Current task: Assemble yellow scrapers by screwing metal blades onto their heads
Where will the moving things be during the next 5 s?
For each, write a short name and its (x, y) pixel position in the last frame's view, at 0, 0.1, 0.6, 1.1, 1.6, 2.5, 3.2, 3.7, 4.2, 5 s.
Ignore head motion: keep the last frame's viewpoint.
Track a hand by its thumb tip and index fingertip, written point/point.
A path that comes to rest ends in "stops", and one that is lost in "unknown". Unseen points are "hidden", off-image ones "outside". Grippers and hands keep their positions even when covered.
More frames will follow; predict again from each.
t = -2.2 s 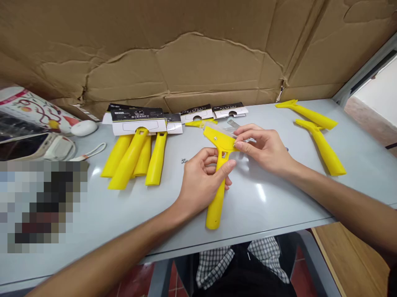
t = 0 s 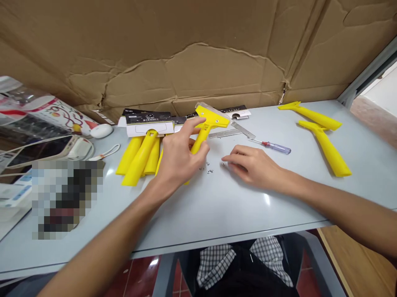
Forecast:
yellow scraper: (199, 144) (200, 144) (204, 145) (207, 148) (207, 162) (228, 180) (229, 184) (229, 183) (227, 184) (221, 180)
screwdriver with clear purple handle: (272, 146) (272, 146) (272, 146) (272, 146) (272, 146) hidden hidden hidden hidden (267, 139)
small metal screw: (211, 171) (211, 171) hidden hidden hidden hidden hidden hidden hidden (225, 144)
left hand: (205, 143)/(205, 121) (205, 144)/(207, 123) (208, 147)/(217, 130) (214, 147)/(223, 136) (220, 142)/(219, 126) (236, 160)/(234, 149) (238, 160)/(234, 154) (241, 161)/(234, 156) (240, 160)/(233, 155) (229, 154)/(226, 149)
right hand: (231, 164)/(221, 163) (227, 170)/(217, 169) (222, 177)/(220, 181) (224, 180)/(223, 185) (238, 172)/(228, 180) (239, 143)/(236, 145) (239, 149)/(235, 151) (238, 151)/(235, 152) (235, 149)/(235, 148) (265, 146)/(267, 144)

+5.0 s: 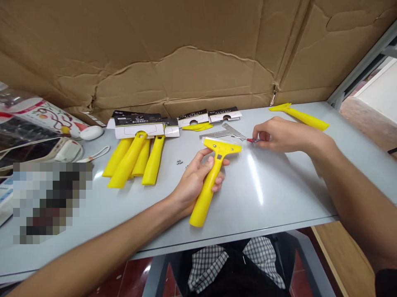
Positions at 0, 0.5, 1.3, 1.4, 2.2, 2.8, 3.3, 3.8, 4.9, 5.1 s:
screwdriver with clear purple handle: (256, 140) (244, 146) (245, 142) (246, 142) (244, 141) (245, 139) (246, 137) stops
right hand: (255, 147)/(257, 145) (246, 152)/(242, 151) (249, 146)/(241, 146) (249, 145)/(241, 145) (242, 141)/(237, 147) (244, 141)/(241, 143) (241, 137)/(246, 140) (241, 143)/(239, 135) (246, 139)/(242, 134) (239, 135)/(249, 134)

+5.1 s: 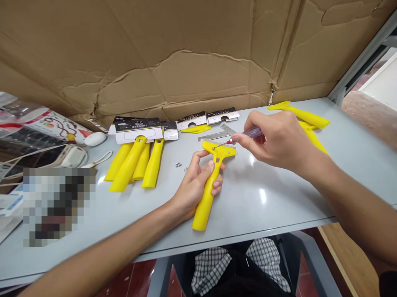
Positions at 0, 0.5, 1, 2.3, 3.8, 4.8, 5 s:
screwdriver with clear purple handle: (240, 138) (240, 138) (238, 137) (235, 139) (231, 144) (231, 146) (235, 147)
right hand: (233, 136)/(244, 134) (231, 136)/(243, 134) (232, 137)/(242, 134) (246, 142)/(236, 141) (234, 145)/(237, 147) (230, 145)/(234, 147) (227, 144)/(245, 148)

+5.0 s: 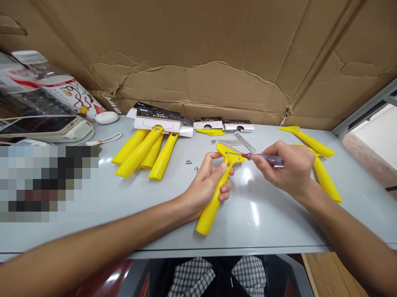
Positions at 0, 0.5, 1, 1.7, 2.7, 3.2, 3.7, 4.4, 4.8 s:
right hand: (251, 153)/(265, 160) (252, 153)/(262, 156) (258, 157)/(258, 163) (255, 162)/(253, 162) (257, 153)/(260, 153) (256, 148)/(261, 152) (263, 156)/(256, 159) (263, 152)/(260, 158) (259, 155)/(253, 149)

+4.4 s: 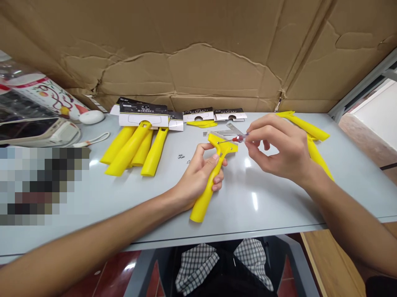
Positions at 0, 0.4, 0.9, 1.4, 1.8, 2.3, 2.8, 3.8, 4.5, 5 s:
screwdriver with clear purple handle: (245, 139) (245, 139) (246, 142) (247, 146) (249, 144) (246, 147) (248, 147) (247, 145) (248, 147) (248, 144)
right hand: (252, 140)/(249, 146) (248, 143)/(241, 137) (247, 141)/(248, 146) (244, 146)/(244, 143) (250, 143)/(245, 148) (245, 150)/(234, 151) (247, 150)/(235, 154) (246, 148)/(239, 150) (245, 149)/(237, 150) (242, 142)/(243, 148)

